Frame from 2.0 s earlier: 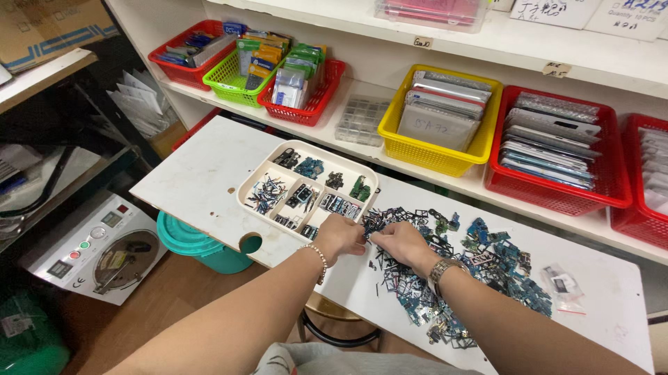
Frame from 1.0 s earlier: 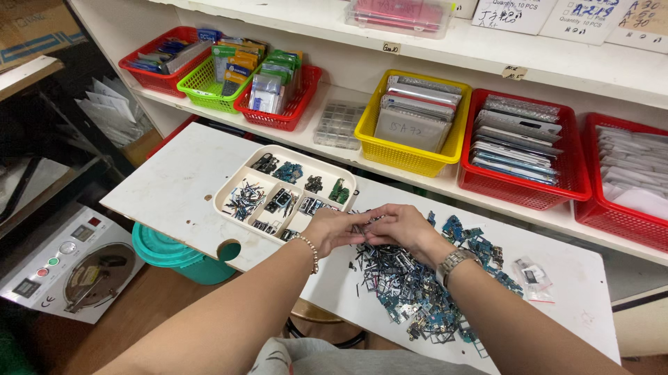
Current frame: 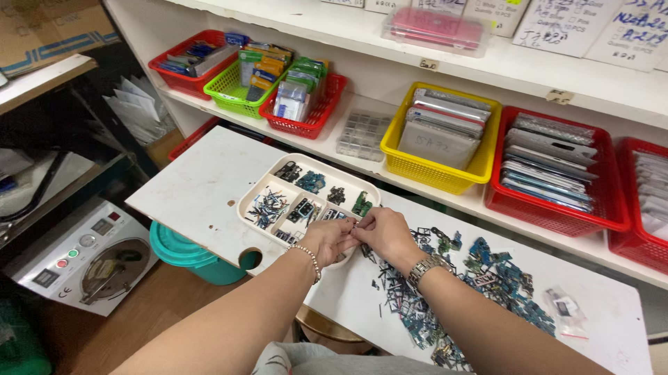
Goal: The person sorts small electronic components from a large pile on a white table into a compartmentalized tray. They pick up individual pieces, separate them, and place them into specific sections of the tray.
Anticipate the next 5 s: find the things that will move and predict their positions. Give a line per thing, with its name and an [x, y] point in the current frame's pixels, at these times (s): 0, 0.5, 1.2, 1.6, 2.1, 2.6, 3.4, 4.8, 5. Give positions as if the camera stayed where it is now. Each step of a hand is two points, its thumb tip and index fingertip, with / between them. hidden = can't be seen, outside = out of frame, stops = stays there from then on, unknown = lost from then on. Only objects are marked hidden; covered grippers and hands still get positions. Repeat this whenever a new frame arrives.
small dark phone component: [355, 224] [277, 208] [294, 191] hidden hidden hidden hidden hidden hidden
left hand: [351, 222]/[355, 223] [274, 203]/[277, 205] [292, 199]/[289, 197] [306, 211]/[302, 208] [316, 202]/[315, 204] [383, 219]/[386, 223] [396, 250]/[396, 254] [338, 227]/[336, 231] [326, 221]/[322, 226]
right hand: [355, 233]/[364, 229] [275, 206]/[278, 208] [298, 194]/[297, 187] [308, 203]/[307, 201] [320, 194]/[324, 192] [411, 220]/[409, 223] [420, 279]/[424, 268] [369, 230]/[363, 225] [350, 230]/[346, 226]

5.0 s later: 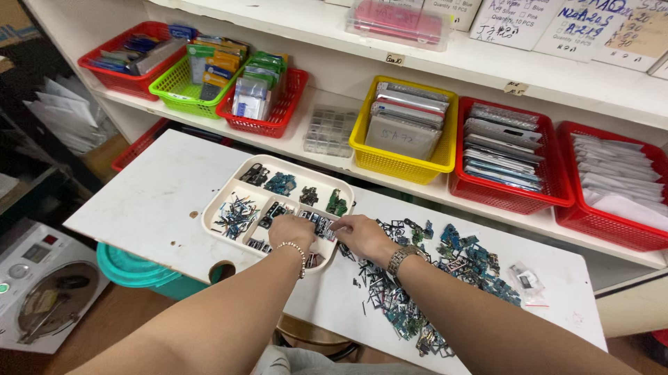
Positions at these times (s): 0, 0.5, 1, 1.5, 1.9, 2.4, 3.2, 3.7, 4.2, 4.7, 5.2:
small metallic SIM tray: hidden hidden hidden hidden [428, 237] [376, 232] hidden hidden hidden hidden hidden
small dark SIM tray: hidden hidden hidden hidden hidden hidden hidden hidden hidden [423, 233] [385, 233]
left hand: [310, 226]/[307, 232] [343, 210]/[343, 212] [423, 262]/[423, 258] [437, 273]/[438, 266] [427, 248]/[427, 248] [371, 234]/[370, 234] [332, 217]/[329, 218] [402, 258]/[402, 258] [403, 269]/[407, 269] [409, 245]/[410, 248] [379, 234]/[380, 235]
right hand: [337, 234]/[331, 230] [365, 230]/[362, 227] [465, 258]/[456, 251] [472, 274]/[467, 266] [439, 236]/[434, 235] [386, 222]/[383, 222] [358, 222]/[354, 224] [426, 275]/[430, 265] [429, 267]/[433, 262] [438, 225]/[429, 230] [399, 220]/[392, 219]

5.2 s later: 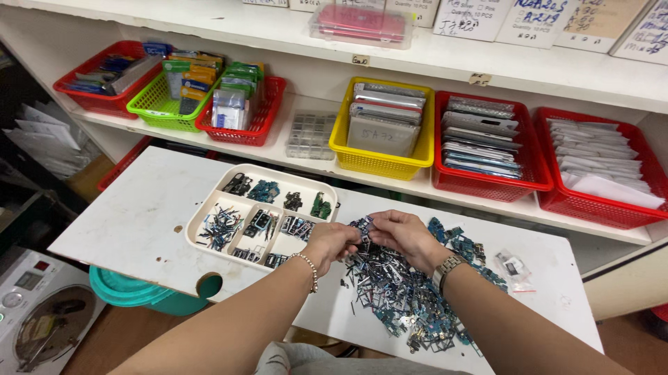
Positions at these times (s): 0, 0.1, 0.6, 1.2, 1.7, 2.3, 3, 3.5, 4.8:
small silver SIM tray: hidden hidden hidden hidden hidden [393, 261] [343, 233] hidden hidden
left hand: [359, 235]/[360, 237] [331, 231]/[329, 234] [298, 235]/[295, 242] [373, 261]/[371, 255] [382, 261]/[383, 257] [384, 259]/[382, 256] [337, 234]/[337, 232] [299, 228]/[297, 226] [355, 270]/[352, 261]
right hand: [377, 219]/[370, 219] [365, 219]/[362, 217] [339, 226]/[338, 229] [388, 273]/[398, 249] [403, 263]/[405, 258] [398, 270]/[403, 263] [354, 236]/[353, 231] [356, 231]/[356, 232] [375, 293]/[379, 266]

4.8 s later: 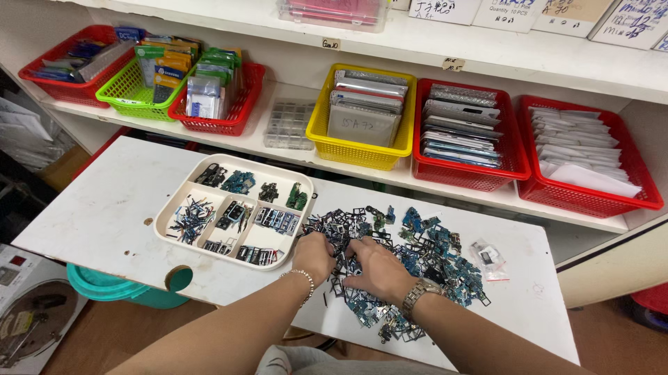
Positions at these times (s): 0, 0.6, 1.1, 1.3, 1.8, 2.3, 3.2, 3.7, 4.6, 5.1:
small black SIM tray frame: hidden hidden hidden hidden [343, 241] [263, 236] [255, 215] hidden hidden hidden
small black SIM tray frame: hidden hidden hidden hidden hidden hidden hidden hidden [348, 235] [288, 237]
left hand: [332, 262]/[329, 254] [333, 262]/[328, 257] [326, 258]/[328, 253] [330, 267]/[326, 262] [338, 247]/[336, 244] [235, 231]/[240, 226] [237, 223]/[242, 221] [315, 242]/[317, 242] [335, 233]/[341, 236] [254, 235]/[261, 233]
right hand: [348, 285]/[353, 258] [345, 267]/[346, 254] [343, 262]/[345, 258] [343, 265]/[347, 255] [346, 248]/[345, 237] [271, 237]/[272, 233] [250, 222]/[258, 223] [346, 243]/[343, 236] [358, 232]/[349, 233] [299, 238]/[302, 228]

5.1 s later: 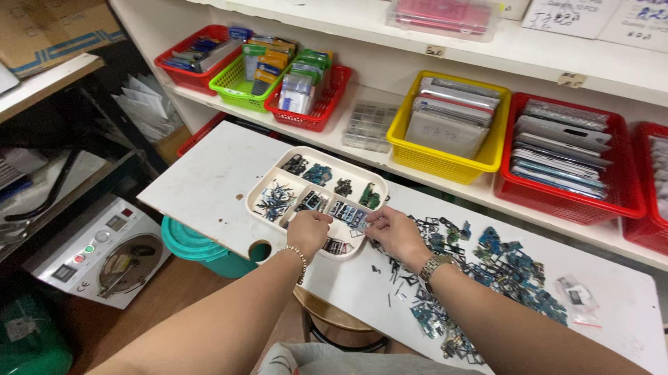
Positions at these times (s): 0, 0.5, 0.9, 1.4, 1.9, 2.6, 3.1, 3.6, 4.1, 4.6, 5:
tiny dark phone component: hidden hidden hidden hidden hidden [405, 243] [404, 247] [388, 241] [322, 196] [291, 186] hidden
left hand: [325, 224]/[331, 222] [304, 233]/[318, 229] [357, 221]/[361, 222] [396, 257]/[394, 248] [409, 273]/[403, 262] [399, 243]/[399, 243] [393, 244]/[400, 245] [387, 240]/[389, 238] [317, 197]/[319, 196] [285, 190]/[287, 196] [298, 184]/[300, 189]
right hand: [369, 234]/[371, 225] [326, 235]/[327, 231] [382, 226]/[385, 228] [433, 276]/[432, 267] [436, 281]/[434, 273] [416, 246]/[409, 241] [409, 239]/[405, 245] [393, 236]/[392, 237] [329, 193]/[327, 191] [293, 179]/[294, 181] [296, 176]/[297, 173]

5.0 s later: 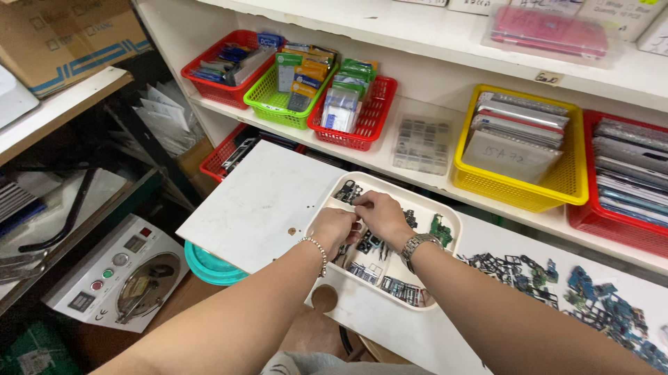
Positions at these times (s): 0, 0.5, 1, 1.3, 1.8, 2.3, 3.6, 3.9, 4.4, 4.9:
small dark SIM tray: hidden hidden hidden [488, 275] [496, 279] [474, 271] [383, 275] hidden hidden hidden
left hand: [355, 215]/[358, 221] [451, 250]/[452, 254] [459, 266]/[459, 270] [471, 278]/[470, 278] [472, 282]/[470, 282] [464, 275]/[462, 269] [374, 279]/[381, 277] [355, 256]/[360, 252] [346, 257]/[349, 251] [344, 261]/[360, 259]
right hand: [358, 209]/[356, 204] [482, 255]/[476, 254] [499, 283]/[496, 270] [494, 280]/[493, 276] [503, 276]/[498, 275] [491, 271]/[482, 265] [392, 274]/[390, 269] [386, 253]/[385, 252] [361, 263]/[364, 256] [381, 258]/[383, 259]

